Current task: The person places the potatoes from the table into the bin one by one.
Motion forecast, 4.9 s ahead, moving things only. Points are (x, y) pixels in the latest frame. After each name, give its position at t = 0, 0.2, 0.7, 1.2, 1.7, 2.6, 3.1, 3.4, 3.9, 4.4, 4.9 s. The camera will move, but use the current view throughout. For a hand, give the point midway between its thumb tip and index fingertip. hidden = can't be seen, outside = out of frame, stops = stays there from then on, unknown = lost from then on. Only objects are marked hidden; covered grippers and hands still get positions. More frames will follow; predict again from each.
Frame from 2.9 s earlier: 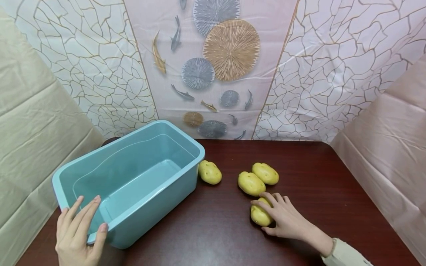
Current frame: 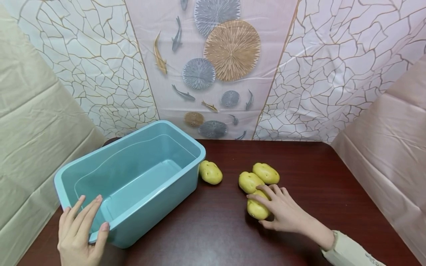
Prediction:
yellow potato: (259, 205) (258, 203) (255, 199) (253, 195) (248, 192) (240, 189) (236, 187) (234, 187) (227, 185) (221, 181) (216, 177)
right hand: (257, 208) (256, 208) (253, 204) (252, 199) (246, 197) (239, 194) (235, 193) (232, 192) (226, 190) (220, 188) (214, 184)

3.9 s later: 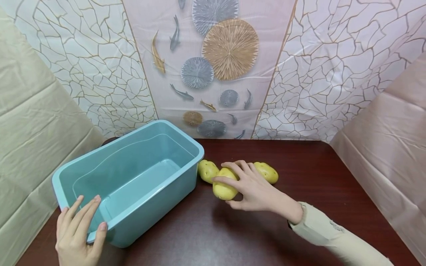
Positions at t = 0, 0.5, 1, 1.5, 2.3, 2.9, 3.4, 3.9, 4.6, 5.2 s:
yellow potato: (226, 184) (219, 181) (214, 177) (207, 170) (197, 163) (189, 160) (182, 158) (175, 155) (159, 154) (150, 153)
right hand: (224, 190) (218, 187) (213, 183) (205, 177) (195, 169) (187, 166) (180, 165) (174, 162) (159, 162) (150, 161)

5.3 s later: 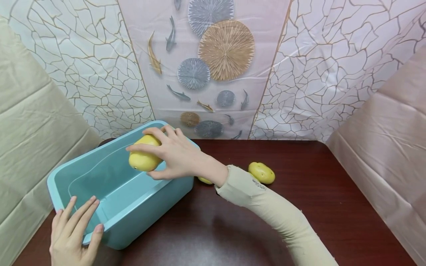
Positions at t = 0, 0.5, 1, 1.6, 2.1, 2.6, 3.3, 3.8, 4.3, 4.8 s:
yellow potato: (145, 154) (145, 154) (144, 155) (142, 157) (145, 157) (146, 160) (146, 164) (145, 166) (117, 208) (117, 208)
right hand: (145, 162) (145, 162) (144, 162) (142, 164) (145, 163) (146, 166) (147, 170) (146, 170) (147, 169) (151, 167)

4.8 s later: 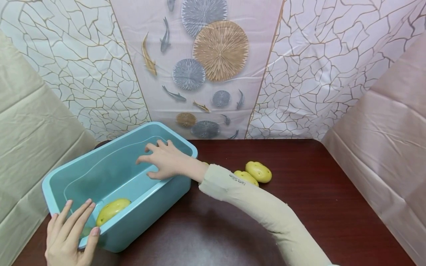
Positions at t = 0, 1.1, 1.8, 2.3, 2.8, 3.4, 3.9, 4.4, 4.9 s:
right hand: (147, 168) (152, 170) (159, 174) (165, 178) (172, 180) (181, 183) (189, 182) (197, 182) (203, 184)

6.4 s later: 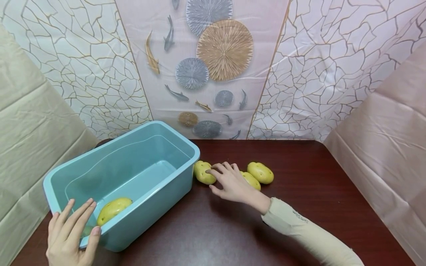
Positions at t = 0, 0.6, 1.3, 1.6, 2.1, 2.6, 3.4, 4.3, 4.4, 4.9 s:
yellow potato: (205, 172) (205, 172) (205, 172) (205, 172) (205, 172) (204, 171) (203, 172) (214, 177) stops
right hand: (213, 178) (212, 176) (210, 173) (209, 173) (207, 173) (206, 171) (206, 171) (216, 177) stops

